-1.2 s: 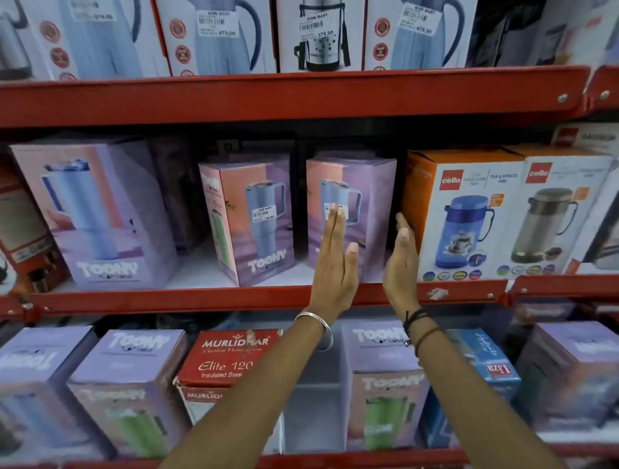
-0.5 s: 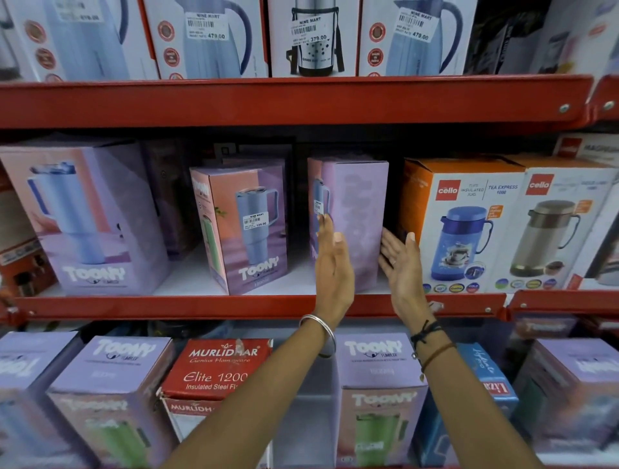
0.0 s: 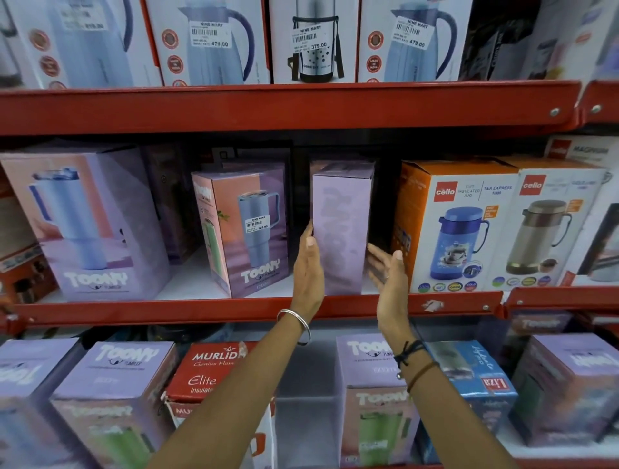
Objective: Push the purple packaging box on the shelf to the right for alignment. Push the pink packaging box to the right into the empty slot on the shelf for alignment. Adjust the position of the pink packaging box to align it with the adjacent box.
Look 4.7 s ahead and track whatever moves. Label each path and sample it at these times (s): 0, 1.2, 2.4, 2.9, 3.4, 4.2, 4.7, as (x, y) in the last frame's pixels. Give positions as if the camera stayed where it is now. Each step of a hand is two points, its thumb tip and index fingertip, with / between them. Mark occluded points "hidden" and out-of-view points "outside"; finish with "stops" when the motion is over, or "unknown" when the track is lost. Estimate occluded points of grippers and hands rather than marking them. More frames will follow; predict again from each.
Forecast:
pink and purple Toony tumbler box: (242, 229) (242, 229) (239, 234) (233, 231) (228, 233) (235, 225) (236, 228)
left hand: (311, 237)/(312, 220) (298, 223)/(308, 213) (180, 212)/(212, 214) (172, 228)/(211, 223) (170, 217)/(198, 213) (160, 216)/(210, 215) (164, 222)/(204, 214)
right hand: (395, 251)/(367, 243) (412, 232)/(384, 225) (241, 249)/(256, 230) (269, 230)/(264, 215) (242, 251)/(262, 229) (275, 232)/(280, 220) (290, 234)/(282, 227)

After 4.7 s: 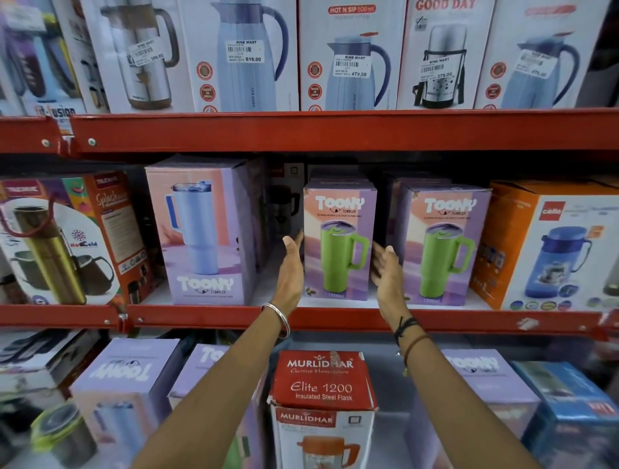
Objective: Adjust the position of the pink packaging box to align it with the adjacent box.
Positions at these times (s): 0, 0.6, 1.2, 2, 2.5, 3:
purple Toony tumbler box: (439, 244) (439, 244) (439, 244) (441, 247) (450, 250) (452, 251)
pink and purple Toony tumbler box: (339, 241) (349, 250) stops
left hand: (289, 233)/(303, 226) (293, 253)/(310, 239) (348, 281)/(346, 250) (415, 250)/(408, 236) (445, 264)/(412, 244) (445, 268)/(412, 245)
right hand: (387, 248)/(373, 241) (406, 266)/(381, 258) (455, 272)/(430, 256) (498, 261)/(474, 250) (512, 272)/(482, 260) (514, 271)/(487, 258)

